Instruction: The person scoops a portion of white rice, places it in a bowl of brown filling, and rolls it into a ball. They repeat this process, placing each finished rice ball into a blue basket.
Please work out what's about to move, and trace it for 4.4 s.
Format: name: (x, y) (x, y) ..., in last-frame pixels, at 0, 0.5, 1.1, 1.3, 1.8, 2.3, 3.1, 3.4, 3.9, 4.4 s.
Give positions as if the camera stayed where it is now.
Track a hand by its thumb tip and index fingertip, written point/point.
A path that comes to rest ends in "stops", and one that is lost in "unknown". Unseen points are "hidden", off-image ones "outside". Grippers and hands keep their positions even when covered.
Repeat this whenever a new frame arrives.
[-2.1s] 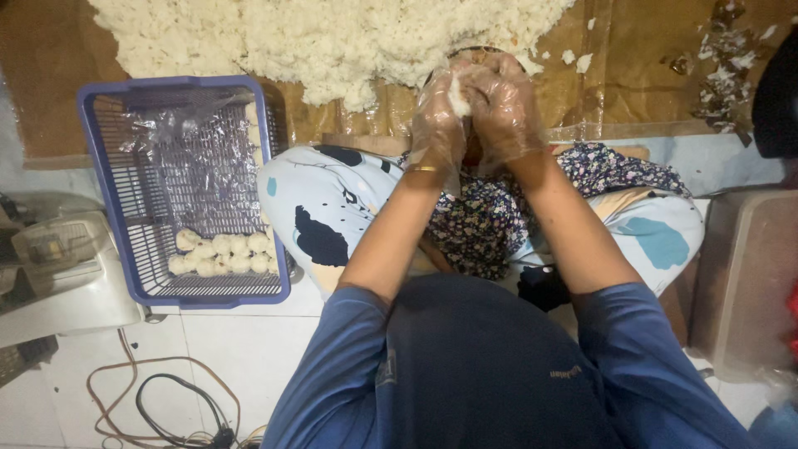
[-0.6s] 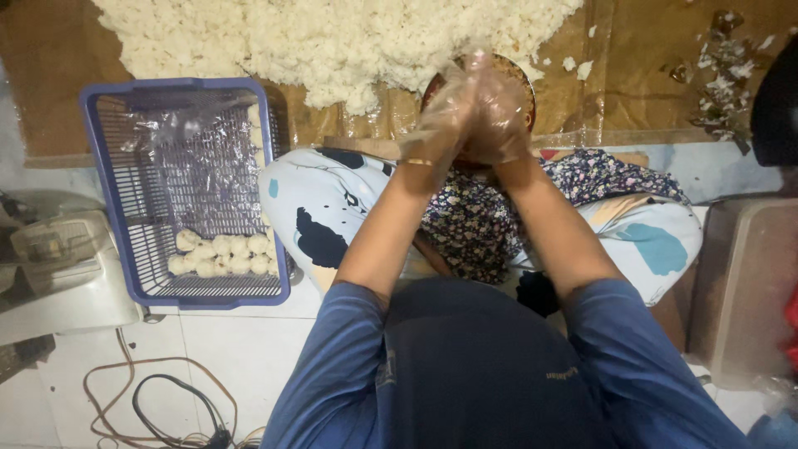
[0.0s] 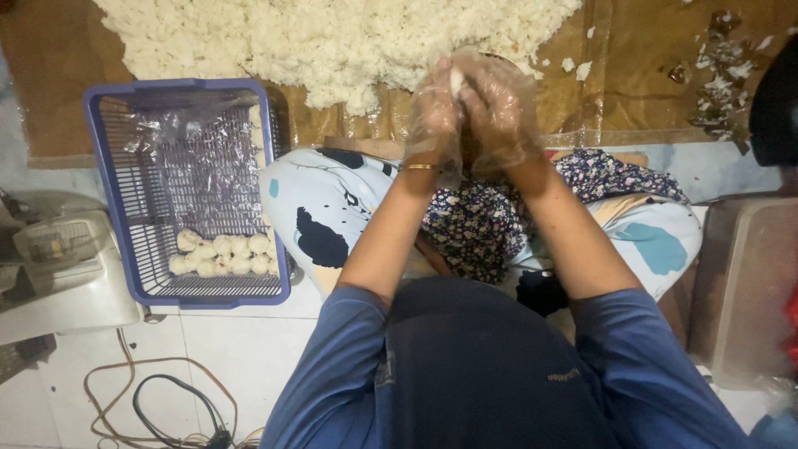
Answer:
stuffed white rice ball: (459, 85) (473, 99) hidden hidden hidden hidden hidden (173, 240) stops
left hand: (451, 67)/(472, 77) (463, 64)/(470, 66) (484, 61)/(485, 47) (334, 79)/(323, 64) (194, 224)/(180, 213) (191, 234)/(186, 238) (204, 229)/(198, 231) (201, 133)/(189, 115) (470, 65)/(471, 51) (434, 71)/(461, 74)
right hand: (460, 88)/(448, 71) (461, 98)/(460, 92) (483, 81)/(480, 79) (541, 64)/(537, 62) (586, 85)/(584, 77) (549, 98)/(539, 49) (570, 81)/(574, 59) (546, 67)/(556, 54) (543, 52)/(549, 56) (457, 100)/(458, 72)

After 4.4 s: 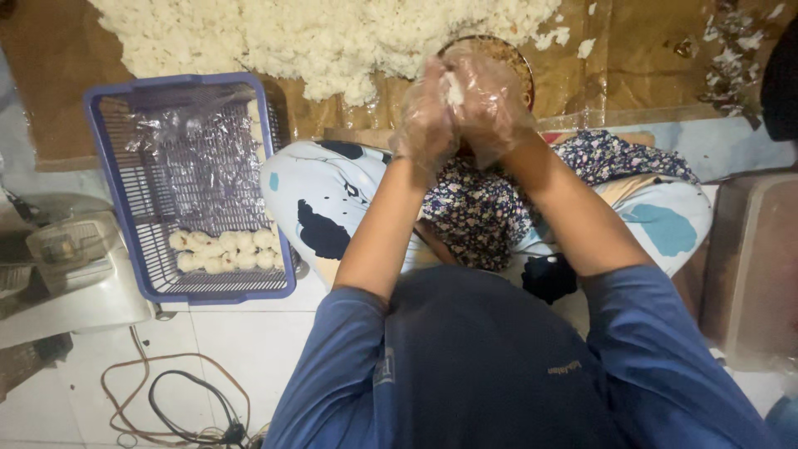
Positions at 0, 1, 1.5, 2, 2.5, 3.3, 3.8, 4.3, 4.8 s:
stuffed white rice ball: (454, 90) (456, 79) (454, 96) (438, 75) (448, 83) (461, 86) (458, 80) (463, 86) (473, 88)
left hand: (431, 57)/(459, 60) (428, 83)/(448, 54) (459, 84)/(471, 83) (441, 78)/(434, 60) (439, 88)/(436, 72) (460, 82)/(469, 62) (437, 67)/(461, 57) (435, 46)/(478, 55) (453, 43)/(467, 49)
right hand: (454, 86)/(455, 57) (489, 77)/(483, 88) (465, 83)/(464, 84) (626, 48)/(645, 24) (492, 90)/(499, 82) (463, 108)/(466, 86) (495, 72)/(481, 58) (451, 68)/(448, 74) (479, 52)/(467, 61)

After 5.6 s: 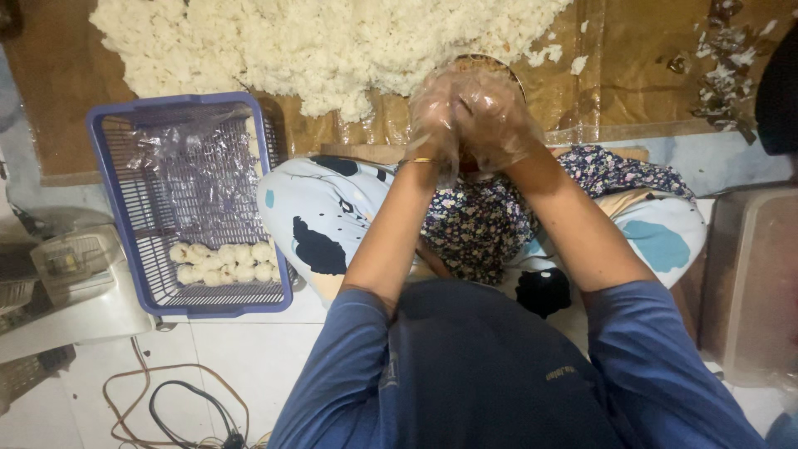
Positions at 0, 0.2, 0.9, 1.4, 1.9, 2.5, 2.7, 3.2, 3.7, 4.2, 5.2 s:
stuffed white rice ball: (459, 105) (458, 101) (323, 122) (217, 139) (237, 185) (257, 230) stops
stuffed white rice ball: hidden hidden hidden hidden hidden hidden (451, 107) (434, 100) (446, 103) (448, 99) (466, 100)
left hand: (451, 72)/(462, 73) (456, 61)/(466, 81) (466, 109)/(464, 90) (239, 135)/(220, 126) (251, 198)/(241, 201) (436, 68)/(449, 59) (442, 66)/(478, 57) (434, 97)/(425, 83) (441, 101)/(442, 83) (433, 89)/(448, 67) (461, 65)/(462, 54)
right hand: (451, 100)/(452, 97) (462, 93)/(456, 101) (516, 40)/(517, 35) (559, 41)/(566, 34) (555, 62)/(563, 57) (522, 58)/(531, 39) (450, 115)/(445, 92) (476, 125)/(465, 104) (480, 100)/(479, 114) (474, 95)/(467, 79) (483, 50)/(475, 66)

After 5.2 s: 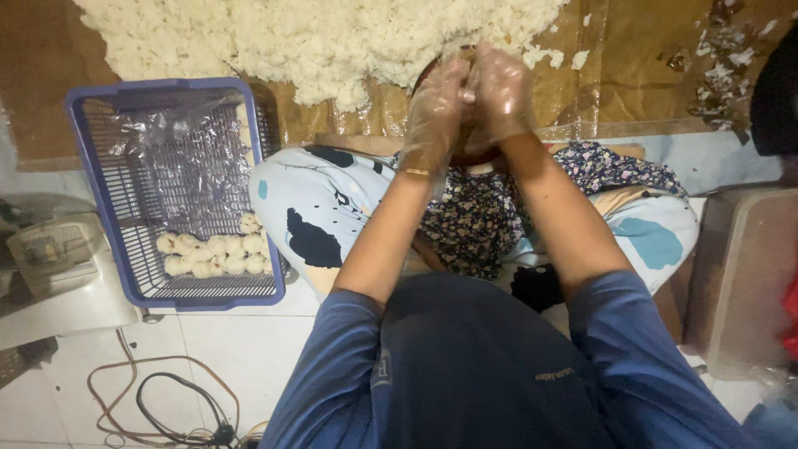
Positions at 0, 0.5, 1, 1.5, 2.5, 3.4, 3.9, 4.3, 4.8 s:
stuffed white rice ball: (466, 92) (455, 91) (447, 86) (420, 70) (228, 227) stops
left hand: (462, 56)/(462, 44) (439, 57)/(457, 59) (430, 55)/(446, 53) (418, 60)/(417, 54) (252, 70)/(234, 63) (405, 90)/(406, 84) (439, 63)/(450, 57) (440, 75)/(452, 61) (446, 82)/(444, 61)
right hand: (485, 40)/(476, 57) (448, 69)/(445, 74) (475, 61)/(470, 60) (460, 90)/(461, 94) (525, 42)/(525, 48) (523, 43)/(524, 21) (507, 70)/(500, 50) (453, 85)/(456, 84) (481, 88)/(479, 100)

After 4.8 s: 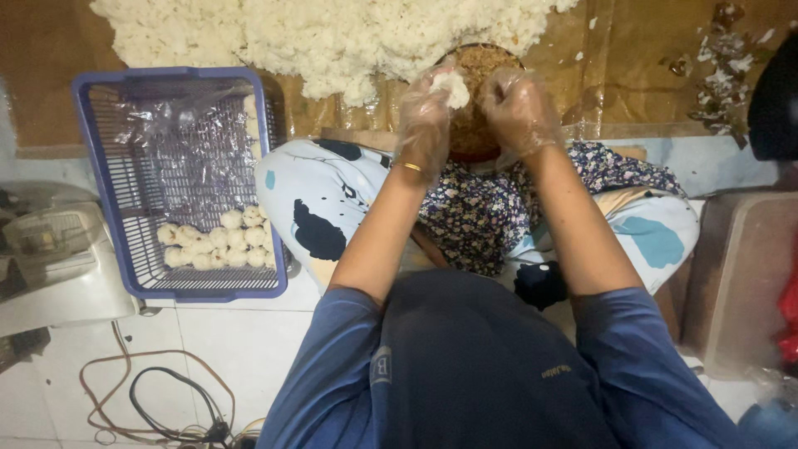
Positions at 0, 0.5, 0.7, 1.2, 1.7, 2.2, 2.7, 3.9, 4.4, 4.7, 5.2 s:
stuffed white rice ball: (450, 89) (458, 86) (468, 90) (465, 95) (460, 73) (456, 70) (265, 80) (215, 216) stops
stuffed white rice ball: hidden hidden hidden hidden hidden hidden hidden hidden (423, 79) (426, 85) (470, 77)
left hand: (452, 80)/(451, 60) (459, 92)/(455, 61) (446, 71)/(460, 71) (457, 68)/(454, 55) (460, 68)/(470, 63) (463, 77)/(465, 77) (290, 84)/(290, 113) (443, 46)/(453, 46) (406, 62)/(422, 58) (423, 72)/(409, 71) (443, 64)/(473, 64)
right hand: (487, 86)/(485, 99) (495, 70)/(483, 67) (482, 87)/(471, 78) (447, 80)/(446, 88) (468, 72)/(452, 56) (498, 63)/(491, 66) (536, 38)/(547, 16) (510, 61)/(494, 48) (443, 80)/(442, 67) (459, 101)/(454, 97) (470, 75)/(471, 79)

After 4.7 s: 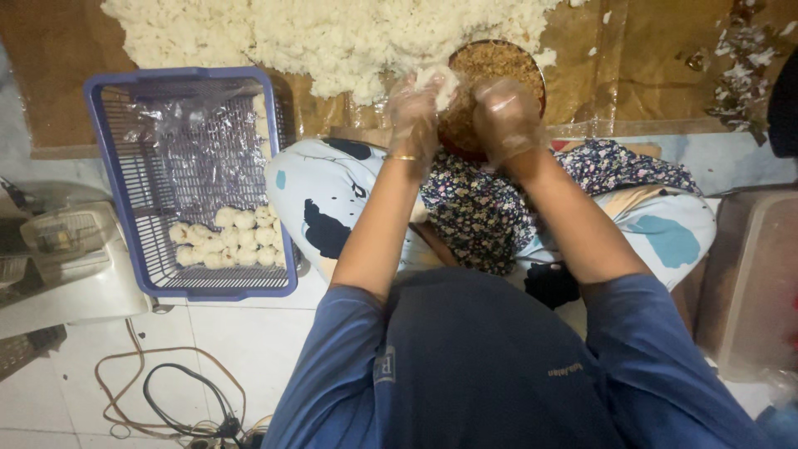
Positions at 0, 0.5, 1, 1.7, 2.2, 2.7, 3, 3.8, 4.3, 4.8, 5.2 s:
stuffed white rice ball: (436, 84) (478, 80) (472, 87) (468, 55) (476, 84) (474, 75) (457, 76) (287, 175) (210, 219) stops
left hand: (432, 70)/(417, 68) (453, 62)/(483, 61) (447, 58)/(471, 60) (449, 58)/(469, 55) (465, 69)/(476, 54) (455, 41)/(481, 61) (469, 76)/(473, 57) (225, 202)/(215, 213) (249, 66)/(229, 61) (423, 68)/(420, 62) (444, 53)/(453, 48)
right hand: (469, 99)/(464, 95) (481, 73)/(481, 77) (455, 88)/(452, 80) (472, 55)/(472, 40) (464, 85)/(471, 87) (475, 69)/(467, 60) (466, 81)/(459, 80) (565, 59)/(557, 24) (541, 102)/(538, 44) (534, 67)/(542, 54) (504, 72)/(496, 67)

